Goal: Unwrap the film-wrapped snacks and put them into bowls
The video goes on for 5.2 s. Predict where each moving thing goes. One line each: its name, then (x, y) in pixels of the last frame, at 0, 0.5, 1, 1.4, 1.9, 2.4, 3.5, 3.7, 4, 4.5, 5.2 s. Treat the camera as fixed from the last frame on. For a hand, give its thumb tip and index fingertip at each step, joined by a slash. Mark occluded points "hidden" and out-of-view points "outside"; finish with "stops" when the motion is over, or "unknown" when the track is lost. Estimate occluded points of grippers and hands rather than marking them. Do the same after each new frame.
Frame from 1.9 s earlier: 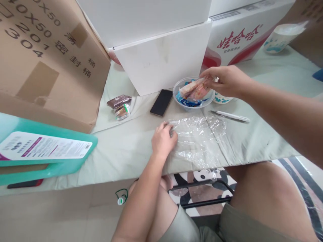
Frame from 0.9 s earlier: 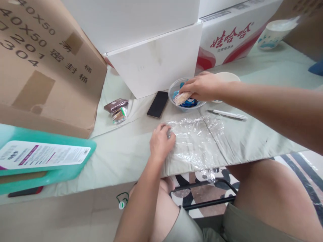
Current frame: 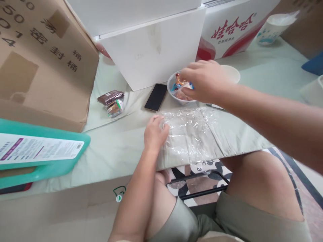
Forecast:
clear plastic film sheet: (189, 133) (181, 134) (191, 135) (184, 136) (183, 131) (186, 124) (213, 114) (200, 133) (193, 130) (202, 131) (194, 124)
left hand: (164, 124)/(165, 118) (161, 120)/(158, 115) (162, 111)/(156, 114) (159, 116)/(156, 120) (149, 108)/(151, 111) (162, 117)/(158, 115) (163, 127)/(164, 124) (163, 121)/(161, 118) (164, 115)/(161, 114) (165, 118)/(160, 119) (164, 117)/(155, 106)
right hand: (185, 93)/(184, 92) (206, 140)/(202, 145) (204, 120)/(207, 105) (209, 115)/(204, 112) (203, 114)/(204, 114) (210, 117)/(213, 114) (261, 108)/(258, 108) (232, 110)/(228, 115) (217, 115)/(215, 113) (225, 109)/(229, 113) (219, 116)/(219, 114)

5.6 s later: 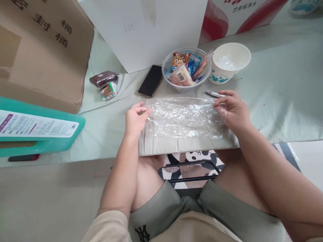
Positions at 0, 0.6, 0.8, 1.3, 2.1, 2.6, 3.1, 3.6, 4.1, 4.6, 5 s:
clear plastic film sheet: (185, 118) (182, 120) (185, 122) (178, 122) (171, 118) (177, 103) (186, 114) (177, 113) (175, 114) (182, 107) (176, 113)
left hand: (150, 109)/(147, 111) (150, 124)/(146, 129) (142, 118)/(140, 128) (156, 115)/(149, 103) (152, 106)/(147, 98) (174, 106)/(174, 105) (167, 106)/(165, 108) (162, 104)/(157, 104) (163, 109)/(153, 93) (170, 106)/(167, 105) (167, 106)/(163, 105)
right hand: (213, 107)/(213, 107) (216, 107)/(212, 107) (232, 102)/(225, 99) (194, 131)/(188, 128) (194, 120)/(197, 122) (191, 113)/(185, 107) (199, 104)/(199, 104) (201, 106)/(196, 109) (189, 107)/(196, 87) (196, 95)/(192, 98) (187, 110)/(184, 109)

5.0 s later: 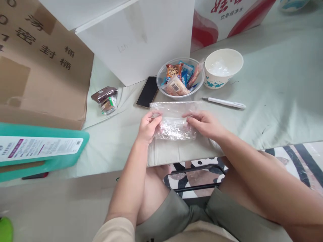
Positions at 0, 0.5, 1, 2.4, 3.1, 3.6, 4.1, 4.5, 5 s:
clear plastic film sheet: (175, 122) (174, 118) (179, 125) (240, 60) (223, 68) stops
dark brown snack packets: (104, 94) (104, 94) (104, 94) (104, 94) (104, 94) (104, 94) (103, 99) (106, 95) (179, 117)
clear plastic film sheet: (104, 94) (104, 94) (104, 94) (104, 94) (104, 94) (104, 94) (103, 99) (106, 95) (180, 117)
left hand: (164, 117)/(161, 115) (158, 115)/(155, 115) (168, 117)/(170, 111) (232, 52)/(245, 41) (166, 91)/(156, 107) (118, 115)/(119, 122) (93, 118)/(102, 126) (89, 116)/(100, 123) (177, 124)/(173, 112)
right hand: (185, 120)/(182, 118) (192, 112)/(192, 111) (179, 129)/(179, 127) (192, 110)/(189, 104) (188, 117)/(185, 117) (168, 129)/(175, 135) (114, 99)/(100, 95) (114, 105)/(107, 91) (195, 111)/(192, 112)

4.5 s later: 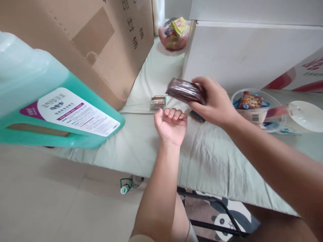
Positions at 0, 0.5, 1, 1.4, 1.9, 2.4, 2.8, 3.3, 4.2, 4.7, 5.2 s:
dark brown snack packets: (186, 91) (255, 147) (249, 139) (246, 140) (242, 142) (241, 141) (243, 143) (244, 145) (244, 142) (252, 141) (254, 145)
clear plastic film sheet: (186, 91) (256, 147) (248, 140) (245, 140) (242, 140) (239, 141) (241, 143) (243, 145) (238, 141) (248, 136) (247, 144)
white pen-style craft knife: (287, 148) (287, 148) (286, 150) (270, 151) (262, 157) (286, 157) (300, 161) stops
left hand: (161, 104)/(167, 117) (266, 156)/(247, 138) (261, 144)/(236, 123) (250, 152)/(238, 128) (245, 151)/(234, 130) (239, 147)/(237, 127) (236, 147)/(239, 144) (238, 147)/(238, 145) (216, 129)/(210, 126) (211, 120)/(203, 123) (224, 144)/(223, 142)
right hand: (192, 105)/(191, 88) (279, 149)/(265, 146) (286, 155)/(278, 153) (272, 153)/(268, 164) (264, 160)/(254, 166) (289, 160)/(281, 160) (262, 156)/(255, 141) (256, 148)/(251, 149) (269, 151)/(264, 146) (297, 149)/(294, 150) (273, 161)/(266, 160)

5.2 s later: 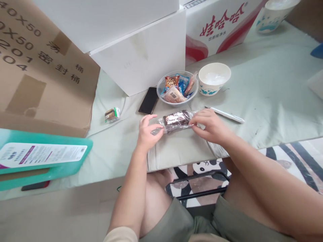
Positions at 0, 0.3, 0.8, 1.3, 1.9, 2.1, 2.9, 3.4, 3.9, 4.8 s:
dark brown snack packets: (177, 120) (178, 122) (178, 126) (174, 124) (184, 115) (206, 93) (174, 79) (180, 81) stops
clear plastic film sheet: (176, 122) (176, 129) (176, 140) (171, 139) (167, 133) (169, 134) (167, 134) (164, 139) (176, 129) (165, 118)
left hand: (162, 129)/(161, 127) (158, 137)/(159, 140) (162, 135)/(159, 123) (161, 121)/(162, 123) (147, 118)/(147, 121) (148, 116)/(147, 119) (149, 116)/(146, 122) (147, 121)/(144, 126) (149, 114)/(146, 119) (135, 112)/(134, 118)
right hand: (192, 126)/(189, 127) (195, 138)/(193, 143) (185, 130)/(177, 119) (178, 131)/(169, 113) (186, 123)/(182, 110) (198, 100)/(201, 90) (172, 87)/(172, 74) (185, 127)/(186, 115) (210, 93)/(211, 99) (193, 110)/(193, 108)

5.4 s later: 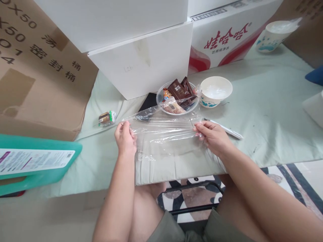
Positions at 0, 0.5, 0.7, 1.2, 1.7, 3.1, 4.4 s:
clear plastic film sheet: (164, 129) (165, 134) (164, 135) (165, 136) (165, 139) (166, 147) (160, 147)
left hand: (130, 120)/(129, 126) (131, 122)/(129, 127) (130, 123)/(128, 128) (130, 123)/(129, 128) (133, 124)/(131, 128) (150, 144)/(153, 137) (180, 138)/(183, 130)
right hand: (194, 124)/(196, 128) (198, 127)/(195, 122) (198, 128)/(194, 128) (198, 122)/(199, 124) (200, 130)/(195, 128) (192, 126)/(190, 121) (195, 150)/(194, 153)

